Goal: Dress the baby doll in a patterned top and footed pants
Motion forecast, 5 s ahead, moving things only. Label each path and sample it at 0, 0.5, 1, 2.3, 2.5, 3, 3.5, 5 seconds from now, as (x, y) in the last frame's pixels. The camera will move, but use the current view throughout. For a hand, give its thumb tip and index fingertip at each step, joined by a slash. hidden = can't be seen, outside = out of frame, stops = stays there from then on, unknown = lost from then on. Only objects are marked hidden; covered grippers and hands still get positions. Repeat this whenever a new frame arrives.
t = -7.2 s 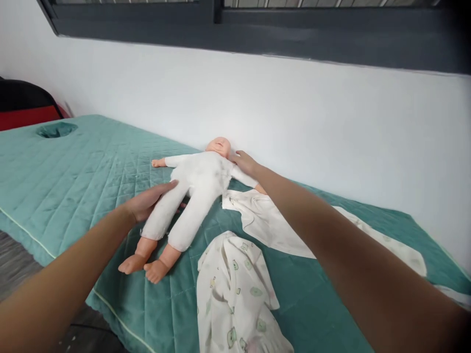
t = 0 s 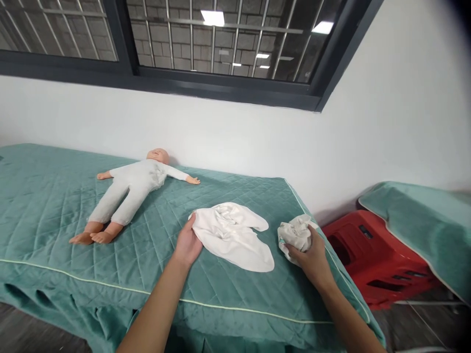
white patterned baby top: (230, 233) (230, 233) (230, 235) (200, 226) (196, 230) (197, 249) (221, 250) (223, 214)
white patterned footed pants: (296, 236) (304, 241) (313, 246) (323, 254) stops
left hand: (199, 211)/(207, 209) (200, 214)/(206, 210) (200, 215)/(203, 212) (146, 194)/(161, 179) (153, 192)/(169, 178) (138, 203)/(147, 192) (160, 197)/(164, 189) (217, 192)/(211, 185)

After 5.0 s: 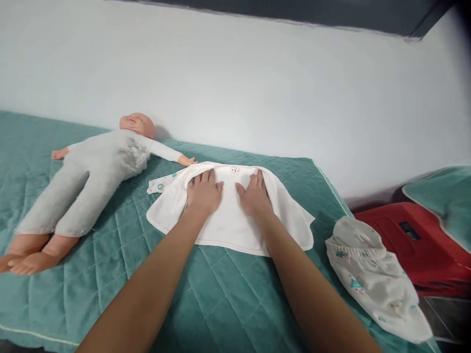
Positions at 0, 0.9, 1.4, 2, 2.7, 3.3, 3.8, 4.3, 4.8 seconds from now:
white patterned baby top: (230, 211) (228, 206) (217, 204) (222, 206) (223, 209) (219, 208) (220, 208) (221, 209) (216, 208)
left hand: (221, 181)/(213, 169) (222, 196)/(210, 183) (175, 202)/(170, 191) (161, 183)/(158, 173) (157, 184)/(157, 180) stops
right hand: (240, 183)/(251, 174) (230, 190)/(232, 178) (228, 211)/(236, 192) (228, 214)/(235, 196) (289, 197)/(291, 201) (291, 205)/(295, 201) (319, 194)/(321, 184) (282, 200)/(277, 193) (240, 196)/(241, 193)

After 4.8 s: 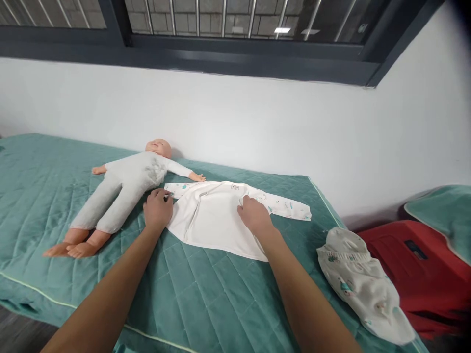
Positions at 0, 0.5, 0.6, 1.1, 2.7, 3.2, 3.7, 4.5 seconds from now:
baby doll with white cloth body: (135, 174) (135, 174) (135, 174) (135, 174) (135, 174) (139, 165) (143, 156) (240, 200)
white patterned baby top: (219, 218) (227, 219) (227, 220) (226, 220) (229, 219) (210, 218) stops
left hand: (169, 196)/(171, 193) (168, 196)/(170, 193) (168, 196)/(170, 194) (168, 196)/(170, 193) (212, 196)/(217, 189) unknown
right hand: (240, 206)/(241, 204) (274, 201)/(276, 200) (271, 205)/(275, 202) (263, 203)/(261, 193) (221, 200)/(217, 191) unknown

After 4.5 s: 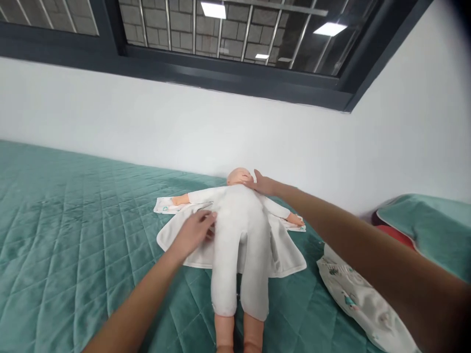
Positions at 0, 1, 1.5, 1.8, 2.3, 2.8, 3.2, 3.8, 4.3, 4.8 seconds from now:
baby doll with white cloth body: (240, 214) (250, 226) (249, 229) (248, 229) (251, 218) (246, 214) (233, 212) (232, 207) (230, 216) (222, 208)
white patterned baby top: (210, 245) (212, 237) (211, 241) (210, 239) (208, 235) (207, 235) (201, 233) (216, 216) (217, 220) (264, 248)
left hand: (216, 211)/(216, 212) (187, 202)/(188, 201) (195, 200)/(196, 201) (203, 202)/(203, 203) (196, 203)/(191, 207) (219, 191)/(216, 197) (230, 181)/(227, 192) (256, 224)/(252, 223) (226, 255)/(225, 256) (276, 214)/(276, 211)
right hand: (243, 180)/(255, 170) (203, 201)/(211, 199) (205, 205)/(214, 201) (208, 199)/(213, 196) (276, 206)/(277, 212) (270, 204)/(266, 205) (253, 209)/(250, 202) (250, 215)/(245, 202) (249, 215)/(245, 203) (299, 200)/(293, 210)

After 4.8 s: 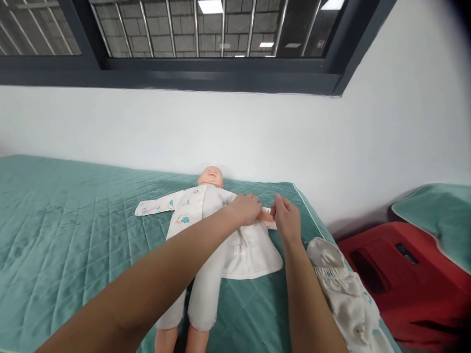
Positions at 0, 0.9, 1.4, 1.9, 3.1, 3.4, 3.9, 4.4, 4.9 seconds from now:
baby doll with white cloth body: (202, 208) (199, 205) (202, 208) (201, 206) (199, 221) (199, 221) (199, 221) (199, 221) (202, 220)
white patterned baby top: (243, 247) (245, 238) (241, 234) (235, 230) (200, 220) (194, 220) (200, 220) (198, 221) (202, 219)
left hand: (255, 213)/(257, 209) (244, 206)/(248, 202) (246, 209)/(245, 207) (239, 206)/(241, 198) (182, 198)/(188, 194) (155, 254)/(159, 242) (168, 256)/(173, 255) (158, 260)/(161, 261) (176, 199)/(190, 202)
right hand: (278, 197)/(274, 208) (269, 210)/(274, 215) unknown

